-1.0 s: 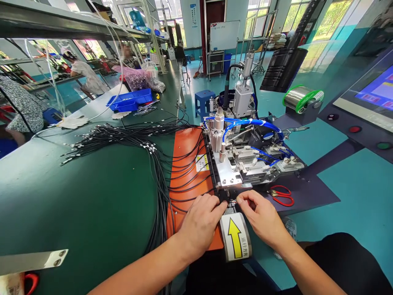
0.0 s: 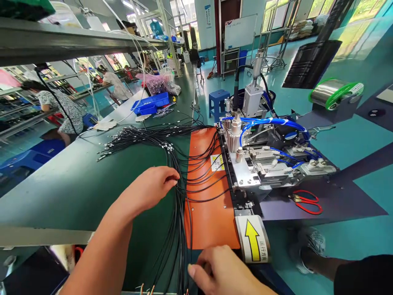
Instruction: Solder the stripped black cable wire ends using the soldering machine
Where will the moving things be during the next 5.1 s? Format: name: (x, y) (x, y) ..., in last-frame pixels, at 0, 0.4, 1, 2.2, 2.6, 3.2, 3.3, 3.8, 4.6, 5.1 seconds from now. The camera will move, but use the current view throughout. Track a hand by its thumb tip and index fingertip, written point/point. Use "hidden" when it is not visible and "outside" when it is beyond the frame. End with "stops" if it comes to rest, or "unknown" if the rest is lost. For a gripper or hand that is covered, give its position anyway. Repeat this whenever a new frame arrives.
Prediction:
black cable with stripped end: (189, 215) (191, 186) (196, 182) stops
left hand: (176, 178)/(180, 179) (222, 223)/(233, 226) (256, 218)/(258, 218) (252, 212)/(248, 219) (252, 212)/(247, 219) (253, 215)/(248, 222) (253, 217)/(249, 223) (253, 214)/(249, 220) stops
right hand: (196, 266)/(200, 280) (214, 247)/(212, 260) (262, 219)/(259, 208) (268, 220)/(262, 212) (260, 213)/(257, 216) (265, 204)/(264, 212) (265, 204)/(267, 215) (268, 199)/(262, 203) (263, 209)/(255, 208) (263, 208)/(256, 208)

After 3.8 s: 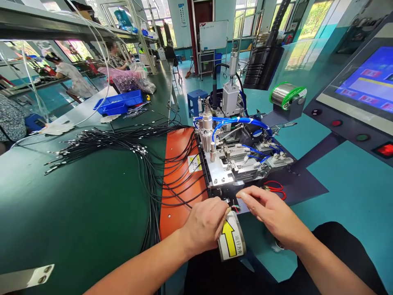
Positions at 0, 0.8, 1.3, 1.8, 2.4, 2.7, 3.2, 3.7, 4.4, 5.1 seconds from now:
black cable with stripped end: (171, 191) (171, 191) (171, 191) (171, 191) (171, 191) (171, 192) (169, 196) (169, 197) stops
left hand: (228, 213)/(225, 219) (228, 212)/(225, 219) (228, 212)/(225, 219) (229, 215)/(224, 222) (229, 213)/(224, 221) (229, 212)/(224, 219) (213, 214)/(223, 211) (213, 211)/(222, 207) stops
right hand: (240, 196)/(236, 201) (236, 206)/(230, 206) (235, 206)/(230, 206) (236, 208)/(232, 212) (236, 201)/(236, 209) (236, 200)/(236, 209) (233, 198)/(234, 208) (231, 196)/(232, 205) stops

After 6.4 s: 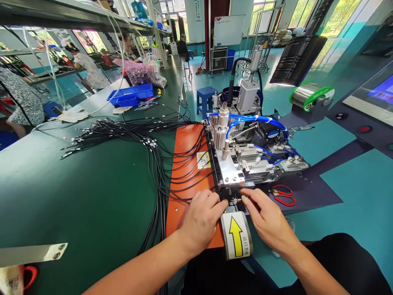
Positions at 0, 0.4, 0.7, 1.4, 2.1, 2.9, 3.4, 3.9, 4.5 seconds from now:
black cable with stripped end: hidden hidden hidden hidden (171, 219) (182, 191) (183, 194) stops
left hand: (223, 207)/(228, 204) (223, 208)/(227, 203) (222, 208)/(227, 203) (213, 205)/(220, 203) (162, 170)/(165, 171) (241, 211)/(238, 215) (240, 210)/(234, 218) (239, 213)/(239, 214) (241, 214)/(239, 218)
right hand: (244, 198)/(238, 196) (243, 200)/(238, 199) (240, 197)/(240, 204) (246, 212)/(241, 212) (172, 273)/(177, 285) (251, 212)/(249, 201) (259, 207)/(255, 202) (250, 204)/(255, 214) (253, 204)/(256, 212)

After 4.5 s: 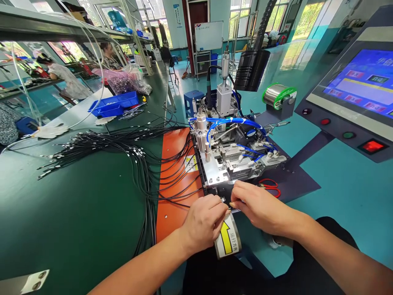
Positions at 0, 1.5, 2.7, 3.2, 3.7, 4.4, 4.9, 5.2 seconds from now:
right hand: (238, 201)/(240, 209) (246, 194)/(240, 197) (239, 208)/(233, 202) (241, 205)/(235, 200) (237, 207)/(231, 204) (233, 204)/(229, 207) (229, 205)/(224, 207) (241, 206)/(234, 203)

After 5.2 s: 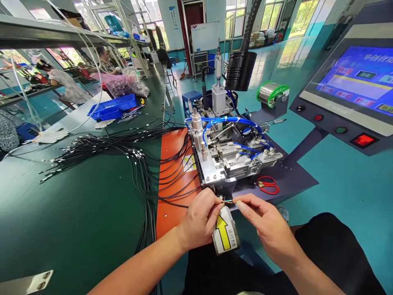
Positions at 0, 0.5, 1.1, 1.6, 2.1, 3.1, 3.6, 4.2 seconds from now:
left hand: (221, 207)/(223, 209) (220, 208)/(223, 211) (220, 207)/(222, 212) (223, 208)/(225, 211) (223, 207)/(223, 211) (223, 206)/(223, 210) (219, 204)/(225, 200) (210, 206)/(219, 199)
right hand: (237, 203)/(231, 200) (235, 201)/(228, 199) (234, 199)/(228, 203) (229, 198)/(229, 206) (232, 202)/(230, 205) (230, 197)/(229, 204) (229, 193)/(228, 199) (225, 191)/(224, 198)

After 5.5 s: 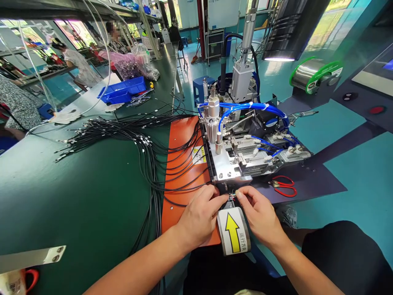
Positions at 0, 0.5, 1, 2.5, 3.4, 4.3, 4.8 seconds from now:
black cable with stripped end: hidden hidden hidden hidden hidden (158, 234) (174, 213)
left hand: (220, 204)/(230, 199) (221, 204)/(231, 199) (221, 204)/(231, 199) (224, 204)/(230, 199) (218, 200)/(221, 200) (145, 190)/(148, 194) (160, 210)/(153, 215)
right hand: (238, 192)/(235, 197) (238, 198)/(232, 203) (238, 197)/(237, 204) (236, 190)/(235, 197) (238, 190)/(237, 198) outside (203, 250)/(206, 264)

